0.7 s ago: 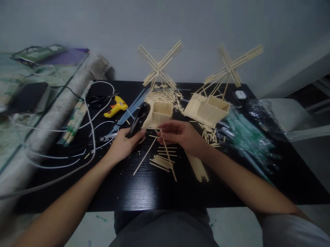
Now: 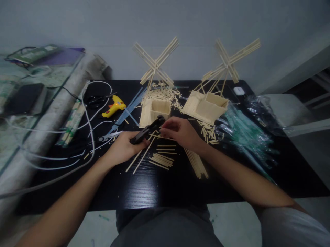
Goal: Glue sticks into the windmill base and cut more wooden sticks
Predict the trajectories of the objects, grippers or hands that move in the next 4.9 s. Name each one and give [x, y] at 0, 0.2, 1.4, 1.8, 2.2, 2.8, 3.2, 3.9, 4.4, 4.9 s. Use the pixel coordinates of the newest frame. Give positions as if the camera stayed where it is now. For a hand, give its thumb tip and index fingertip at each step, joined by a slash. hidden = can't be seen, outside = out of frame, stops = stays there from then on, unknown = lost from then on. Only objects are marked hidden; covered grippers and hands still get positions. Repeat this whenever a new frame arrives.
black hand cutter: [148, 130] [151, 134] [151, 129] [138, 123] [121, 115] [120, 114] [122, 116] [120, 117] [110, 112] [139, 119]
thin wooden stick: [144, 154] [144, 154] [143, 151] [147, 139] [148, 136] [144, 138] [146, 139] [145, 137] [143, 135] [144, 153]
thin wooden stick: [138, 154] [140, 154] [142, 151] [145, 137] [149, 134] [146, 137] [148, 138] [146, 137] [144, 135] [145, 153]
left hand: [149, 142]/[143, 147] [148, 144]/[143, 148] [149, 144]/[146, 145] [147, 138]/[145, 137] [142, 132]/[139, 126] [143, 132]/[141, 129] [146, 133]/[143, 130] [145, 132]/[140, 130] [141, 128]/[137, 129] [150, 135]/[145, 130]
right hand: [158, 132]/[163, 130] [166, 137]/[164, 133] [171, 137]/[167, 134] [143, 136]/[143, 135] [146, 133]/[147, 136] [144, 141]/[141, 141] [145, 146]/[146, 147] [143, 146]/[147, 148] [142, 149]/[146, 149] [174, 139]/[174, 138]

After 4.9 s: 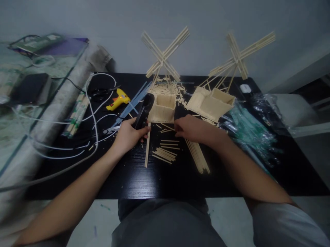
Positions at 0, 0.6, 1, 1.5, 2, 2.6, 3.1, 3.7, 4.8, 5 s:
black hand cutter: [144, 113] [146, 115] [146, 115] [148, 115] [149, 117] [149, 119] [142, 114] [146, 117] [151, 120] [151, 121]
thin wooden stick: hidden hidden [156, 146] [154, 143] [139, 145] stops
thin wooden stick: hidden hidden hidden hidden hidden [189, 147] [185, 145] [175, 125] [170, 124] [169, 124]
left hand: [154, 129]/[149, 125] [150, 127]/[145, 127] [150, 125]/[146, 128] [150, 126]/[146, 128] [150, 130]/[147, 130] [148, 130]/[145, 130] [143, 122]/[139, 127] [146, 124]/[145, 122] [148, 128]/[145, 126] [146, 129]/[144, 127]
right hand: [177, 134]/[178, 133] [178, 131]/[173, 130] [157, 141]/[154, 141] [152, 145]/[149, 147] [171, 129]/[171, 130] [184, 127]/[183, 126] [178, 124]/[181, 127] [160, 115]/[161, 116] [158, 115]/[160, 125] [158, 115]/[160, 125]

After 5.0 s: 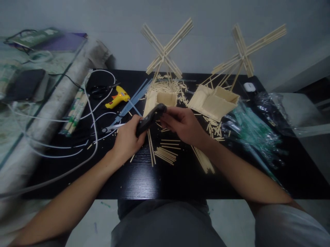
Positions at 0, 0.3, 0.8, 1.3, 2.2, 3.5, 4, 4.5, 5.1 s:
right hand: [158, 114]/[160, 124] [159, 113]/[160, 124] [156, 117]/[158, 123] [157, 118]/[160, 128] [155, 117]/[159, 126] [155, 121]/[158, 120] stops

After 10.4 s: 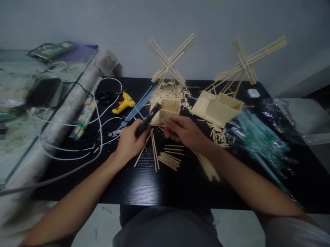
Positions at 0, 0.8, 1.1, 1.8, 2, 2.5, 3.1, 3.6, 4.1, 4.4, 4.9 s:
black hand cutter: [148, 120] [152, 124] [149, 119] [136, 107] [143, 104] [149, 100] [150, 106] [146, 105] [145, 105] [145, 106] [112, 93]
thin wooden stick: [154, 152] [154, 152] [147, 152] stops
thin wooden stick: [143, 149] [143, 149] [145, 150] [152, 140] [155, 131] [161, 120] [161, 120] [159, 124] [159, 124] [158, 124] [143, 116]
thin wooden stick: [170, 128] [188, 61] [176, 99] [157, 129] [157, 125] [162, 114] [161, 115] [160, 121] [159, 121] [158, 120] [141, 112]
left hand: [148, 128]/[146, 131] [153, 135]/[146, 138] [152, 133]/[147, 136] [149, 121]/[147, 124] [154, 120]/[150, 122] [161, 115]/[158, 117] [163, 124]/[159, 123] [162, 126]/[157, 125] [161, 125]/[156, 124] [159, 124]/[154, 123] [146, 112]/[140, 115]
right hand: [164, 120]/[159, 127] [182, 107]/[177, 109] [165, 124]/[168, 127] [152, 152]/[155, 148] [153, 147]/[156, 145] [158, 139]/[160, 140] [157, 135]/[158, 134] [156, 136]/[157, 136] [157, 134]/[157, 136] [156, 134]/[157, 136] [159, 134]/[158, 132]

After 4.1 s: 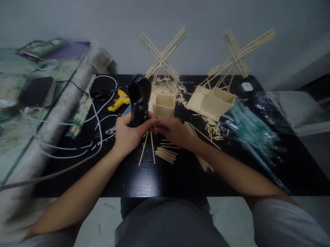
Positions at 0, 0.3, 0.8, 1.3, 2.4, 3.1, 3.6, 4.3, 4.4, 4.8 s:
black hand cutter: [139, 101] [139, 102] [105, 89] [112, 93] [137, 102] [138, 106] [135, 99] stops
thin wooden stick: [153, 119] [152, 119] [137, 111] [139, 111] [150, 118] [153, 120] stops
thin wooden stick: [154, 117] [153, 116] [135, 108] [137, 109] [150, 114] [153, 116] stops
left hand: [156, 120]/[151, 119] [154, 120]/[149, 118] [140, 108]/[135, 111] [144, 110]/[137, 113] [152, 118]/[147, 117] [153, 121]/[148, 118] [157, 119]/[151, 116] [156, 118]/[150, 116] stops
right hand: [152, 129]/[153, 131] [151, 130]/[153, 131] [155, 130]/[154, 128] [158, 130]/[158, 126] [152, 129]/[153, 130] [153, 130]/[154, 132] [154, 130]/[154, 133] [153, 130]/[156, 134] [153, 130]/[155, 133] [152, 128]/[150, 129]

